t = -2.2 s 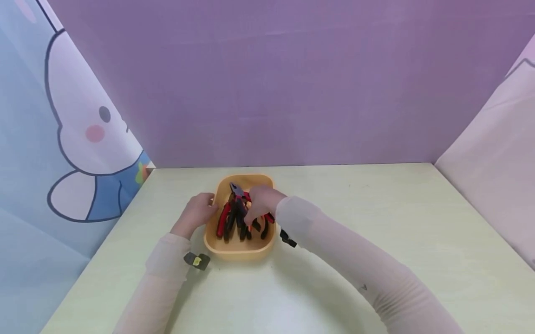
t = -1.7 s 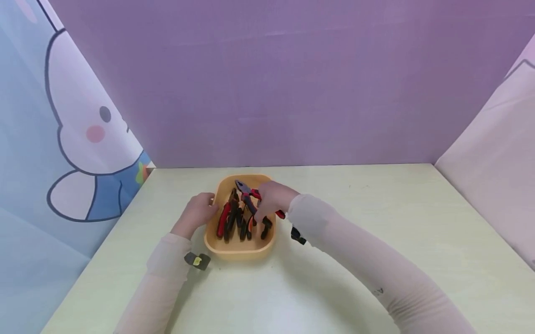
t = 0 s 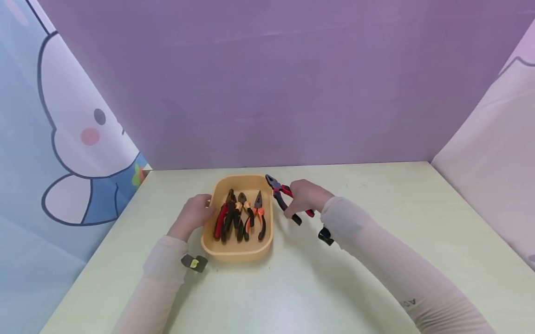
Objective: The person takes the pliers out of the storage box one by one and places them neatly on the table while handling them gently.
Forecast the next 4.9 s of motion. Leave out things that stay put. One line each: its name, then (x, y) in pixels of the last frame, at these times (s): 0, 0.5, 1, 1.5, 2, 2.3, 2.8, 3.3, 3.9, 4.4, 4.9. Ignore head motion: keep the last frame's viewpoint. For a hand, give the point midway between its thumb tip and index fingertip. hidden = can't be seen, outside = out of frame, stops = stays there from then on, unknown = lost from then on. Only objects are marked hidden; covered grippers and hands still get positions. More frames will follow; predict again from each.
red and black combination pliers: (284, 196) (292, 193) (296, 195) (299, 198) (298, 200) stops

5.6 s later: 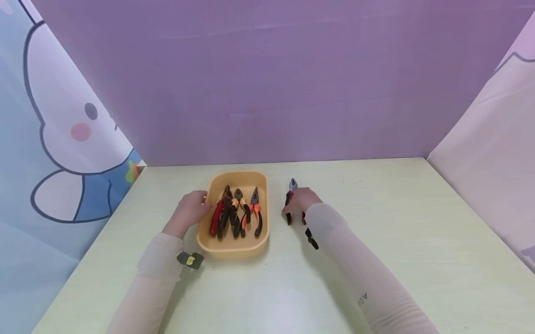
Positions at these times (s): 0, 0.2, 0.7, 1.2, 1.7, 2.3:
right hand: (287, 212) (288, 208) (290, 205) (286, 201) (281, 194) (266, 191)

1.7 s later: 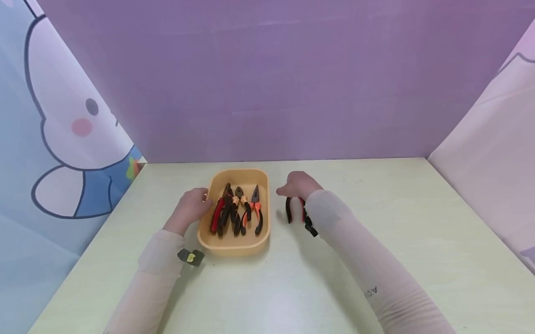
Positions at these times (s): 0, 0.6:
right hand: (282, 192) (267, 189)

